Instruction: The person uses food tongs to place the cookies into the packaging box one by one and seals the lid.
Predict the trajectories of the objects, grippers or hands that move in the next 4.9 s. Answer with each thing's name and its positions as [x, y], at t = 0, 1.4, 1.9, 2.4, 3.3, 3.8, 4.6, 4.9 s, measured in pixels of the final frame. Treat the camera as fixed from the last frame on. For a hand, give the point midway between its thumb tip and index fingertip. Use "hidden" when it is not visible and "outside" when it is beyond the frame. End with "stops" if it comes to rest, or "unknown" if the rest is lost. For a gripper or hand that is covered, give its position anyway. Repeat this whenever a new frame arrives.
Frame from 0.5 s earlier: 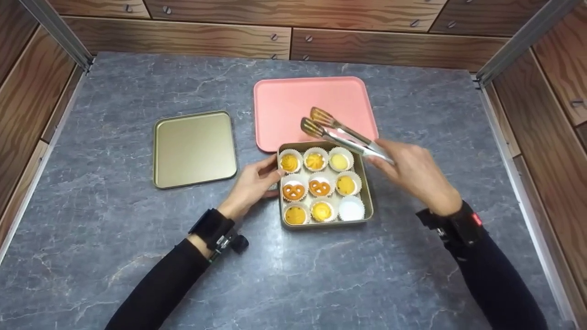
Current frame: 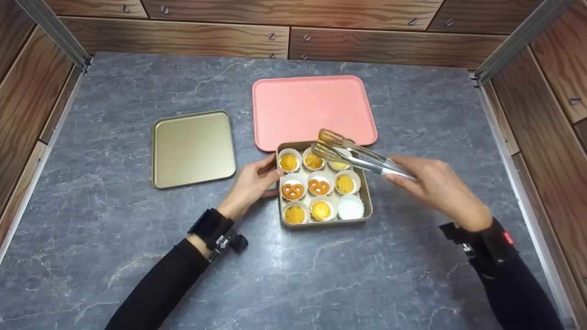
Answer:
metal food tongs: [371, 161] [411, 204] [409, 206] [406, 201] [428, 149] [425, 153] [418, 157] [417, 157]
round yellow cookie: [327, 144] [351, 200] [349, 205] [347, 210] stops
right hand: [393, 173] [433, 210] [426, 211] [423, 207] [437, 165] [432, 165] [427, 176] [428, 178]

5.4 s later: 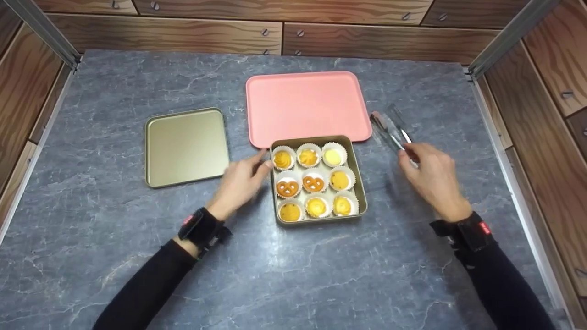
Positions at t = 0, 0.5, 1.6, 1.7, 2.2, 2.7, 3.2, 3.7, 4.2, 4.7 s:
square gold tin lid: [187, 148] [187, 148] [191, 140] [193, 136] [243, 103] [310, 127] [316, 151] [323, 156] [321, 170] [320, 175]
left hand: [277, 160] [210, 138] [165, 141] [163, 136] [216, 114] [268, 137] [291, 160] [282, 155] [286, 172] [285, 177]
right hand: [408, 153] [387, 152] [382, 155] [381, 154] [357, 148] [360, 133] [359, 147] [367, 154] [363, 164] [363, 167]

